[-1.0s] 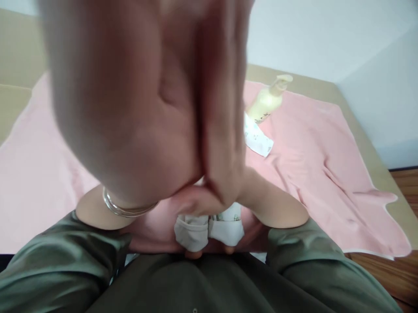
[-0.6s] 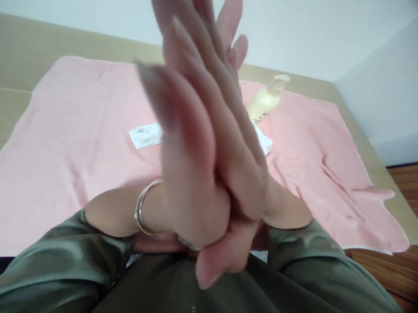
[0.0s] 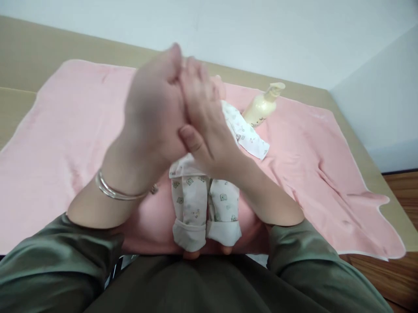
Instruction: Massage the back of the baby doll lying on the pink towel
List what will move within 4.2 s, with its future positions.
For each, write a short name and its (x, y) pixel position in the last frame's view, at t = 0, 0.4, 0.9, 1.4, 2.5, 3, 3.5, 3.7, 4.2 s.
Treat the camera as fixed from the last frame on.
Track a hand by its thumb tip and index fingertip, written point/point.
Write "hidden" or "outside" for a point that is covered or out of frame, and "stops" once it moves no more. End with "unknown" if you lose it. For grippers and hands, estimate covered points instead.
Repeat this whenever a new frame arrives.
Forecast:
baby doll in white patterned pajamas: (204, 170) (204, 170) (209, 157) stops
left hand: (173, 57)/(211, 73) (187, 76)/(194, 74) (193, 108)/(201, 107) (191, 108)/(200, 108) (190, 109)/(199, 108) (214, 120)/(214, 108) (200, 109)/(203, 100) (207, 113)/(210, 106) (204, 115)/(207, 117)
right hand: (170, 123)/(171, 69) (193, 115)/(187, 110) (204, 114)/(208, 101) (208, 110)/(207, 96) (203, 121)/(194, 109) (217, 107)/(215, 95) (206, 119)/(201, 105) (212, 111)/(210, 99) (211, 116)/(205, 111)

